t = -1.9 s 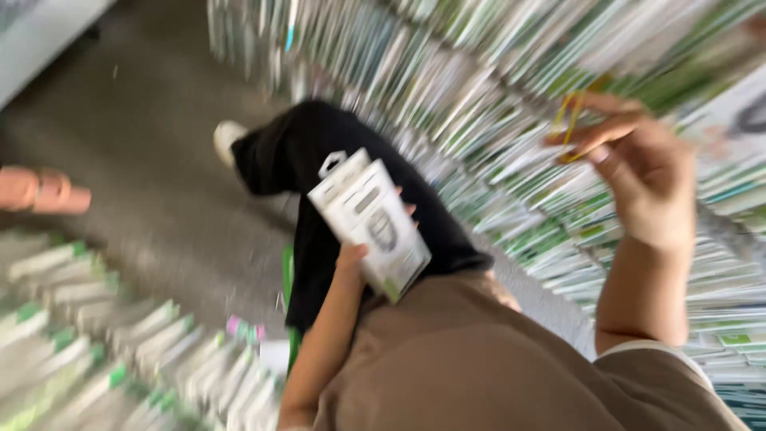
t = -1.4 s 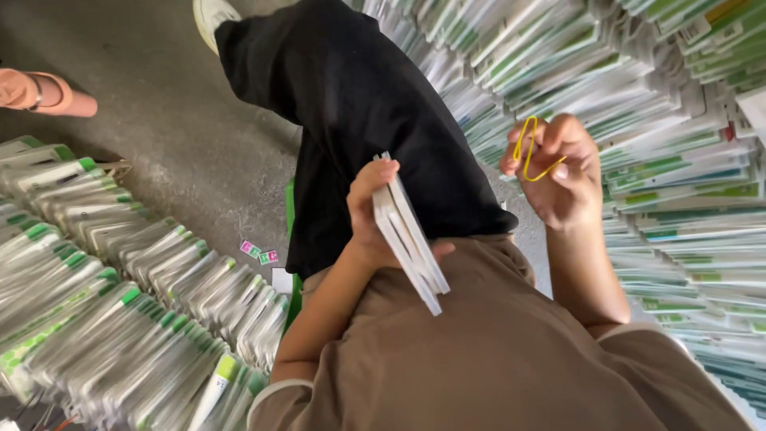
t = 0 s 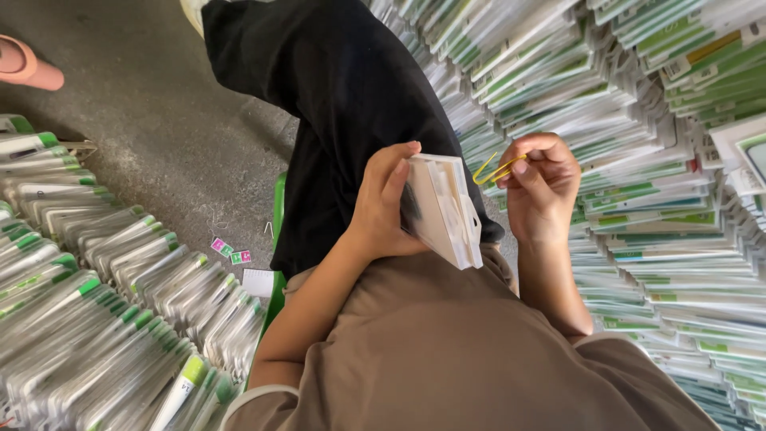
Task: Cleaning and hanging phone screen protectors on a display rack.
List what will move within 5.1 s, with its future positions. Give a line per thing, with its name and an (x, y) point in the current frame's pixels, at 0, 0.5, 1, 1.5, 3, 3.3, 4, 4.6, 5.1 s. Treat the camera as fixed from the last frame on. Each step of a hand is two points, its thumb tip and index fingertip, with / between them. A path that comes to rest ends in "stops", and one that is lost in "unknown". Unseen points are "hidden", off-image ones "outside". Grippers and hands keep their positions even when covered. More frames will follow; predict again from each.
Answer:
stack of white screen protector packs with gorilla print: (440, 210) (463, 209) (438, 238) (440, 236) (512, 229) (506, 248) (491, 296) (479, 301) (475, 298)
yellow wire hook clip: (497, 170) (544, 167) (513, 141) (473, 162) (615, 245) (575, 278) (490, 346) (486, 335) (478, 337)
left hand: (447, 228)/(408, 161) (458, 237)/(449, 166) (367, 244)/(473, 216) (376, 247)/(482, 219) (459, 228)/(465, 159) (469, 250)/(469, 191) (490, 345)/(496, 320) (473, 367)/(476, 336) (473, 353)/(467, 331)
right hand: (517, 161)/(522, 146) (545, 167)/(560, 167) (519, 141)/(531, 142) (498, 161)/(521, 151) (611, 302)/(696, 260) unknown

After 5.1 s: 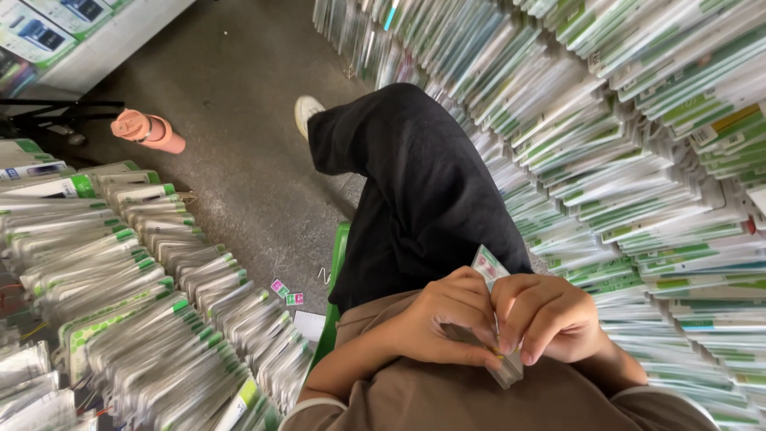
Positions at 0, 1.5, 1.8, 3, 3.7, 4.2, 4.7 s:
stack of white screen protector packs with gorilla print: (496, 317) (494, 302) (493, 290) (532, 322) (525, 301) (517, 311) (521, 299)
yellow wire hook clip: (498, 354) (496, 339) (492, 353) (566, 324) (594, 285) (570, 320) (570, 307)
left hand: (494, 371)/(489, 350) (502, 354)/(491, 335) (506, 347)/(494, 330) (500, 313)/(526, 280) (502, 310)/(511, 278) (501, 318)/(512, 291) (495, 304)/(506, 279)
right hand: (516, 352)/(534, 360) (497, 359)/(501, 332) (501, 385)/(499, 352) (579, 351)/(572, 319) (621, 346)/(596, 289) (575, 333)/(573, 318) (593, 323)/(567, 312)

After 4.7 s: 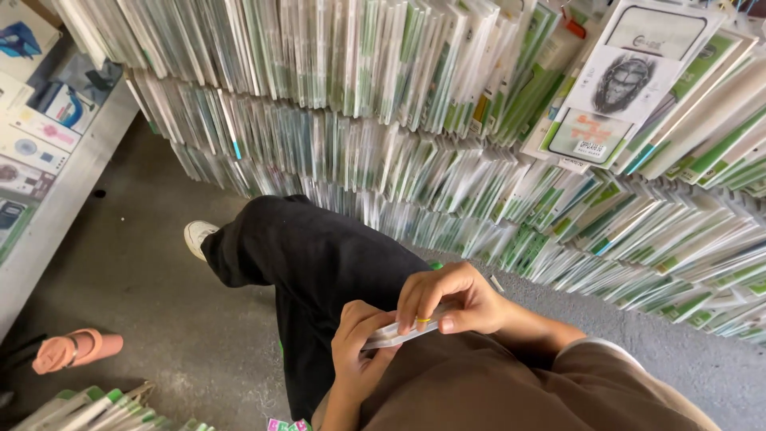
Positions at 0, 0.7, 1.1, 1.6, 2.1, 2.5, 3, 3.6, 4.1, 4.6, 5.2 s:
stack of white screen protector packs with gorilla print: (401, 332) (544, 229) (602, 234) (605, 204) (611, 181) (605, 194) (600, 198) (592, 200) (543, 113) (487, 71) (478, 67)
yellow wire hook clip: (423, 322) (644, 195) (755, 208) outside outside outside (763, 163) (747, 162) (664, 51) hidden hidden
left hand: (400, 341)/(393, 317) (483, 205)/(483, 150) (504, 151)/(523, 100) (464, 139)/(501, 101) (442, 139)/(476, 98) (433, 132)/(466, 92) (437, 133)/(461, 90) (435, 129)/(458, 84) (431, 125)/(456, 82) (429, 130)/(455, 88) (425, 129)/(450, 85)
right hand: (440, 327)/(427, 326) (576, 251)/(655, 168) (650, 251)/outside (657, 220)/outside (664, 191)/outside (656, 206)/outside (649, 206)/outside (640, 206)/outside (571, 116)/(680, 39) (512, 9)/outside outside

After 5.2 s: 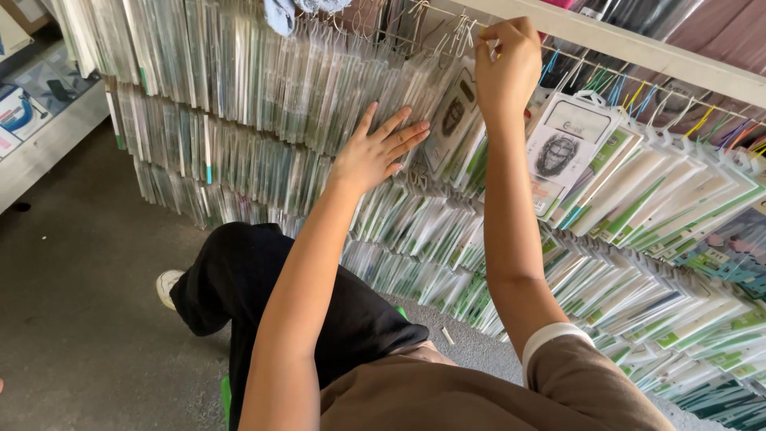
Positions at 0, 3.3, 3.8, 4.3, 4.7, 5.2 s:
stack of white screen protector packs with gorilla print: (454, 116) (479, 132) (480, 133) (481, 134) (481, 121) (481, 121)
left hand: (402, 166)/(427, 128) (401, 235)/(397, 218) (403, 237)/(399, 220) (403, 238)/(399, 220) (405, 239)/(402, 222) (410, 233)/(407, 214)
right hand: (481, 42)/(487, 38) (516, 41)/(520, 46) unknown

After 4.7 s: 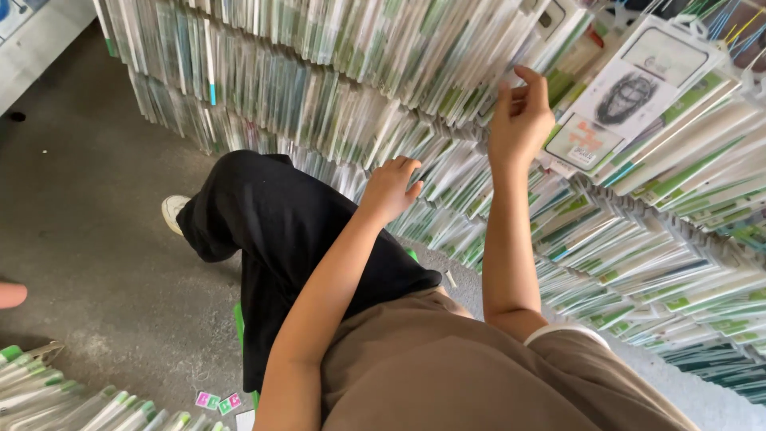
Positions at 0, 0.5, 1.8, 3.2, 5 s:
stack of white screen protector packs with gorilla print: (517, 48) (517, 48) (517, 48) (529, 40) (552, 43)
clear plastic sleeve with small label: hidden (551, 101) (591, 105) stops
left hand: (420, 185)/(419, 166) (427, 178)/(426, 158) (455, 80)/(521, 63) (471, 83)/(525, 58) (557, 24)/outside
right hand: (506, 82)/(517, 70) (566, 109)/(560, 122) (601, 145)/(595, 150) (592, 151)/(589, 155) (594, 151)/(589, 159)

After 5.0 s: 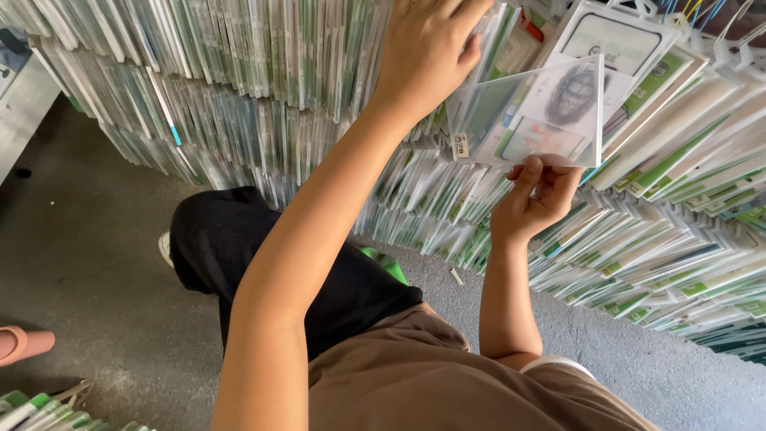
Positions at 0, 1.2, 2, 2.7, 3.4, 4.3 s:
clear plastic sleeve with small label: (529, 115) (526, 117) (516, 111) (482, 76) (468, 73) (459, 144)
left hand: (474, 31)/outside (462, 32)/outside (461, 38)/(467, 24) (454, 43)/outside (446, 39)/outside (468, 44)/(469, 24)
right hand: (540, 159)/(538, 166) (538, 158)/(537, 161) (527, 152)/(528, 155) (484, 94)/(490, 104) (468, 74)/(505, 35) (479, 143)/(508, 108)

